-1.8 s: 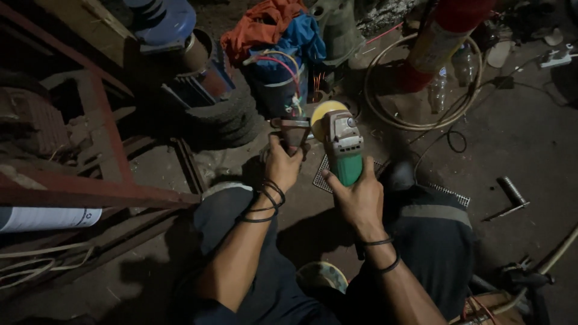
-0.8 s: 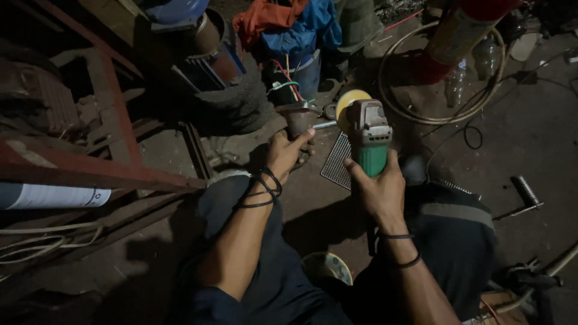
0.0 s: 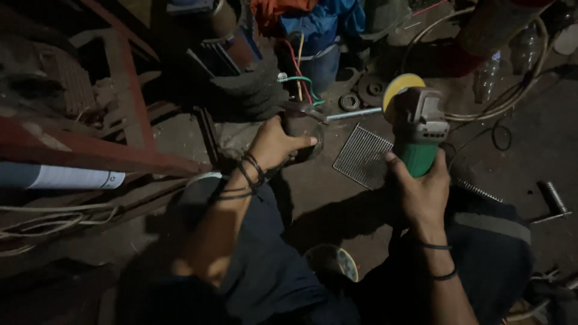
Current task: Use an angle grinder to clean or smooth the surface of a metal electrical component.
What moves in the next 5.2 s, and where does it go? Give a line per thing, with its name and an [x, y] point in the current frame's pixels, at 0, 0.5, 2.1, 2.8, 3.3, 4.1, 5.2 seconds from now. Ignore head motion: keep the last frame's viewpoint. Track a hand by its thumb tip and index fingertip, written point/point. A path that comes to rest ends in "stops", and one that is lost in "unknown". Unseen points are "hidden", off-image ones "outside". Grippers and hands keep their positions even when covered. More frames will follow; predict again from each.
green angle grinder with yellow disc: [421, 132] [432, 134] [382, 148] [375, 146] stops
metal electrical component with colored wires: [299, 122] [308, 117] [308, 120] [309, 120] [312, 120] [309, 121] [314, 121]
left hand: [312, 139]/[296, 123] [309, 129]/[292, 121] [293, 121]/[318, 143] [293, 127]/[316, 137] [301, 125]/[324, 144] [292, 133]/[316, 134] [305, 125]/[314, 149]
right hand: [383, 157]/[414, 153] [391, 155]/[421, 157] [354, 179]/[391, 162] [348, 174]/[384, 161] [348, 171]/[380, 160] [349, 170]/[380, 161] [353, 171]/[382, 160]

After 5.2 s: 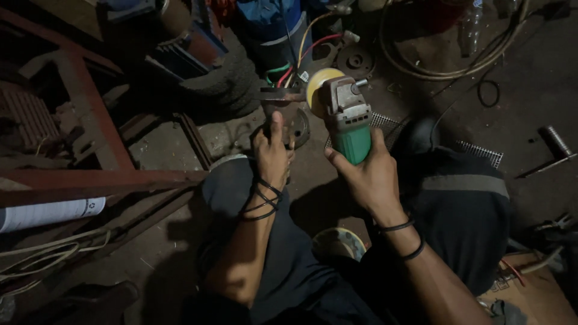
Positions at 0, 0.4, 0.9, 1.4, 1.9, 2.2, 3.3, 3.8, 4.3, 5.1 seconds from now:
left hand: [274, 112]/[290, 135] [279, 111]/[287, 133] [279, 112]/[289, 129] [278, 111]/[288, 132] [277, 110]/[288, 134] [278, 111]/[290, 129] [290, 113]/[291, 123] [296, 114]/[284, 119] [299, 114]/[287, 121] [292, 115]/[292, 134]

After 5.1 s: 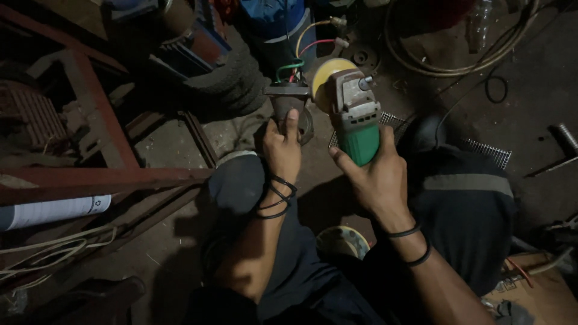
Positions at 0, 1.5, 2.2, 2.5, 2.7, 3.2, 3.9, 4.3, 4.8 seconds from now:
left hand: [292, 113]/[293, 132] [287, 107]/[292, 132] [257, 138]/[292, 119] [259, 141]/[292, 122] [264, 115]/[296, 126] [272, 120]/[294, 136] [274, 112]/[305, 141] [274, 115]/[289, 124] [273, 111]/[297, 120]

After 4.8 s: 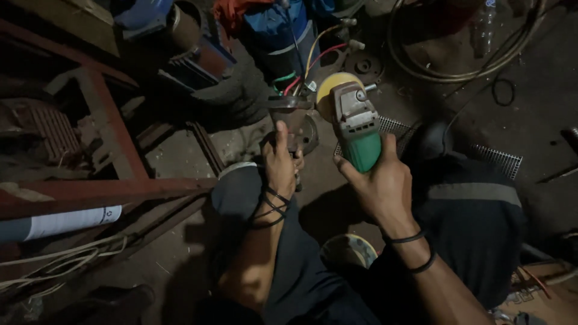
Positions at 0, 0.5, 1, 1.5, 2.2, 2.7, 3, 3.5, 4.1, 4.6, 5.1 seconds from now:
green angle grinder with yellow disc: [357, 124] [356, 122] [356, 125] [353, 127] [349, 127] [350, 125] [349, 125] [382, 122] [451, 118] [452, 123] [441, 118]
metal electrical component with colored wires: [289, 116] [291, 115] [288, 117] [280, 116] [284, 115] [288, 115] [288, 114] [291, 119] [321, 134] [315, 128] [308, 129]
left hand: [276, 121]/[300, 129] [282, 119]/[303, 133] [273, 119]/[301, 131] [262, 140]/[291, 126] [267, 139]/[296, 126] [270, 140]/[300, 126] [277, 123]/[298, 140] [283, 123]/[309, 132] [327, 146]/[322, 163] [320, 137]/[325, 148] [315, 144]/[322, 140]
right hand: [335, 160]/[373, 139] [335, 160]/[371, 139] [336, 160]/[371, 141] [331, 164]/[366, 145] [329, 163]/[364, 144] [328, 162]/[364, 141] [326, 161]/[362, 142] [351, 160]/[385, 141] [418, 145]/[438, 142] [414, 151]/[433, 139] [408, 147]/[428, 140]

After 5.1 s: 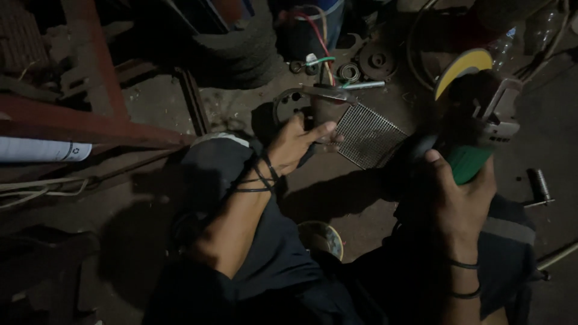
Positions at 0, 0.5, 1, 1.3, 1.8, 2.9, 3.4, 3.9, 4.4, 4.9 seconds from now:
green angle grinder with yellow disc: [476, 134] [450, 134] [417, 133] [428, 129] [431, 125] [443, 108] [437, 106] [438, 102] [424, 96] [441, 89]
metal electrical component with colored wires: [328, 107] [328, 100] [330, 100] [320, 106] [325, 120] [336, 139] [330, 132] [338, 144] [346, 155] [352, 169]
left hand: [332, 126]/[338, 123] [341, 119]/[322, 116] [331, 119]/[316, 109] [329, 127]/[311, 122] [327, 143]/[309, 127] [343, 160]/[321, 156] [356, 161]/[330, 172] [350, 170]/[329, 175] [346, 180]/[333, 177] [352, 192]/[334, 186]
right hand: [432, 154]/[452, 152] [409, 160]/[431, 158] [378, 160]/[411, 152] [387, 157]/[420, 154] [384, 152]/[418, 152] [382, 121]/[429, 120] [400, 100]/[411, 116] [397, 103]/[421, 117] [363, 119]/[436, 108] [387, 110]/[453, 105]

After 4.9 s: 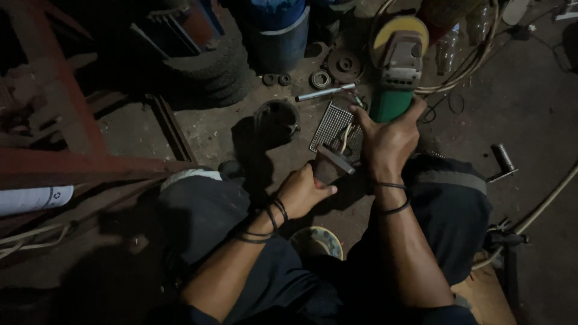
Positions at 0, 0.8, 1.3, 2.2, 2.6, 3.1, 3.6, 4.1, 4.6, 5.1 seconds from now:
green angle grinder with yellow disc: [397, 83] [359, 105] [427, 100] [414, 109] [403, 111] [399, 111] [400, 109] [407, 105] [405, 110] [373, 134]
metal electrical component with colored wires: [330, 168] [328, 165] [311, 152] [322, 143] [325, 142] [325, 156] [318, 155] [305, 143] [300, 128] [301, 117]
left hand: [333, 190]/[315, 188] [330, 182]/[308, 197] [307, 161]/[300, 189] [340, 175]/[324, 170] [342, 173]/[319, 159] [319, 168]/[305, 152] [307, 170]/[303, 159] [330, 149]/[317, 173] [315, 141]/[306, 159] [307, 137]/[295, 133]
right hand: [353, 108]/[410, 96] [368, 121]/[361, 130] [392, 109]/[422, 119] [392, 100]/[393, 116] [392, 98]/[387, 114] [390, 98]/[383, 111] [383, 101]/[375, 113] [379, 95]/[380, 109] [371, 118]/[385, 125] [347, 163]/[373, 145]

